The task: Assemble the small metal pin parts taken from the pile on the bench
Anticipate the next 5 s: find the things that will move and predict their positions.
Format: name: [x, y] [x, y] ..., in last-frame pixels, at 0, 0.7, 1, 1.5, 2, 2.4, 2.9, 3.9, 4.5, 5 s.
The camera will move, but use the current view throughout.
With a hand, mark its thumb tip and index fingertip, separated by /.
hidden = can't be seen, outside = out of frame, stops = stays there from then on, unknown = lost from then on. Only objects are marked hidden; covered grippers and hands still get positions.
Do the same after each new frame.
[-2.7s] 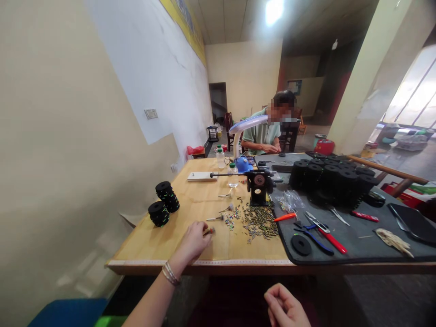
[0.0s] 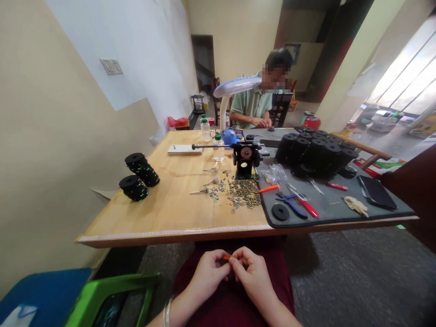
wire-loop bundle with orange stem: [226, 257] [226, 258] [224, 256] [222, 252] [222, 253] [225, 258] [225, 255] [221, 258] [210, 244] [219, 254]
left hand: [235, 265]/[234, 267] [236, 259]/[232, 260] [235, 255]/[231, 259] [234, 254]/[230, 257] [234, 256]/[230, 259] [233, 260]/[232, 265] [232, 255]/[231, 264] [233, 258]/[234, 261] [221, 243]/[221, 244] [234, 257]/[234, 262]
right hand: [230, 257]/[232, 265] [232, 252]/[237, 261] [235, 252]/[239, 263] [231, 260]/[236, 270] [232, 257]/[237, 267] [233, 255]/[235, 260] [240, 250]/[243, 258] [234, 259]/[237, 265] [240, 269]/[243, 271] [241, 257]/[246, 264]

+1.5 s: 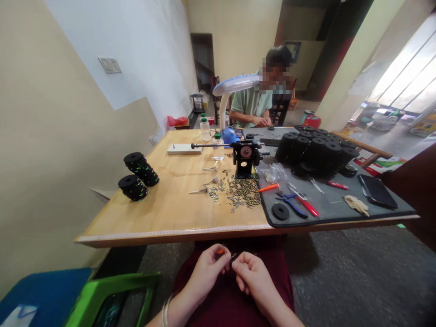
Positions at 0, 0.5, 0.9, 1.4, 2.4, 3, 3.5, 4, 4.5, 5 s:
wire-loop bundle with orange stem: [221, 252] [222, 253] [225, 257] [224, 255] [220, 258] [210, 243] [219, 254] [217, 249] [219, 251] [203, 215]
left hand: [234, 254]/[229, 256] [234, 255]/[230, 259] [233, 259]/[232, 264] [231, 254]/[231, 263] [233, 258]/[234, 261] [221, 242]/[221, 244] [234, 257]/[234, 262] [235, 252]/[231, 258] [232, 251]/[232, 259] [209, 220]/[208, 213]
right hand: [231, 259]/[236, 270] [232, 256]/[237, 267] [232, 254]/[235, 259] [240, 250]/[243, 257] [233, 259]/[237, 264] [240, 268]/[243, 270] [241, 257]/[246, 263] [242, 253]/[240, 249] [229, 255]/[234, 258] [245, 246]/[248, 253]

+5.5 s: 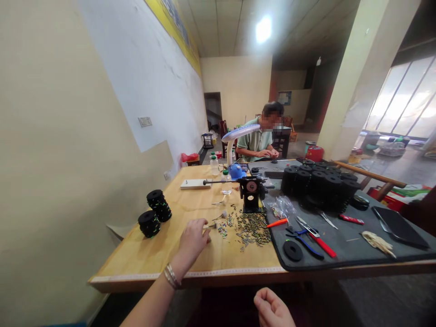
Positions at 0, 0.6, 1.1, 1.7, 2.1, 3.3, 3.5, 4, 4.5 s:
wire-loop bundle with orange stem: [204, 231] [203, 237] [203, 243] stops
gray wire-loop bundle with white stem: [212, 225] [209, 228] [242, 308] [244, 309] [244, 309] [237, 307] [238, 307] [238, 310] [240, 312]
left hand: [207, 231]/[209, 225] [211, 234]/[214, 233] [249, 307]/[241, 311] [252, 309]/[242, 313] [254, 311]/[243, 315] [247, 302]/[242, 307] [248, 302]/[242, 308] [251, 306]/[244, 315] [249, 314]/[246, 316]
right hand: [257, 294]/[258, 304] [259, 295]/[259, 305] [249, 296]/[252, 310] [246, 299]/[251, 312] [246, 300]/[249, 312] [245, 303]/[251, 321] [246, 303]/[251, 322] [248, 298]/[251, 313] [254, 293]/[256, 308]

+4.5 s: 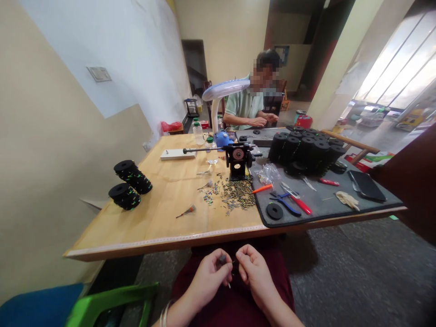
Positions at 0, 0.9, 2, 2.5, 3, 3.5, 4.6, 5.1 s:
gray wire-loop bundle with white stem: [224, 264] [216, 256] [217, 255] [213, 229] [223, 210] [219, 210] [216, 252] [217, 254]
small metal pin part: hidden hidden hidden hidden hidden [226, 208] [230, 259] [230, 260]
left hand: [233, 264]/[230, 265] [228, 253]/[228, 255] [231, 253]/[229, 261] [223, 229]/[223, 235] [225, 211]/[228, 216] [223, 211]/[226, 215] [232, 252]/[225, 253] [231, 254]/[226, 255]
right hand: [237, 249]/[239, 258] [233, 271]/[236, 274] [234, 254]/[231, 252] [237, 251]/[243, 260] [245, 249]/[248, 258] [245, 249]/[247, 258] [231, 261]/[232, 270] [229, 259]/[233, 269]

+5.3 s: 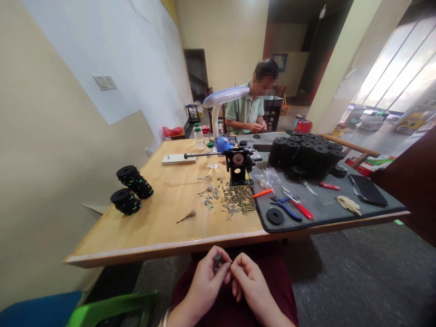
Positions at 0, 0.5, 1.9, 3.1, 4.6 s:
gray wire-loop bundle with white stem: [217, 262] [219, 265] [222, 256] [222, 261] [230, 270]
small metal pin part: [230, 263] [231, 262] [235, 250] hidden hidden
left hand: [231, 262]/[228, 263] [231, 265]/[231, 264] [236, 257]/[232, 265] [232, 266]/[233, 257] [238, 269]/[228, 272]
right hand: [230, 262]/[234, 273] [230, 262]/[235, 273] [244, 263]/[236, 250] [235, 261]/[239, 269] [232, 259]/[236, 268]

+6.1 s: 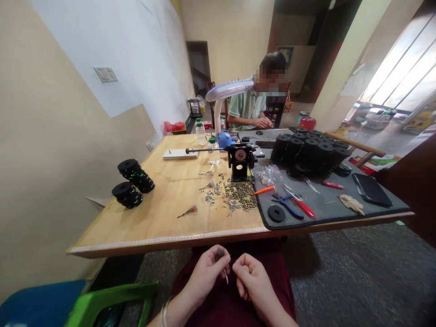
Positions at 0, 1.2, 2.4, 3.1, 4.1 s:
gray wire-loop bundle with white stem: [222, 260] [226, 262] [213, 253] [215, 253] [199, 226]
left hand: [233, 255]/[228, 259] [235, 262]/[233, 269] [225, 247]/[224, 249] [234, 251]/[229, 258] [206, 224]/[207, 225]
right hand: [232, 260]/[236, 272] [235, 254]/[238, 262] [238, 269]/[241, 271] [234, 262]/[239, 271] [239, 250]/[242, 258]

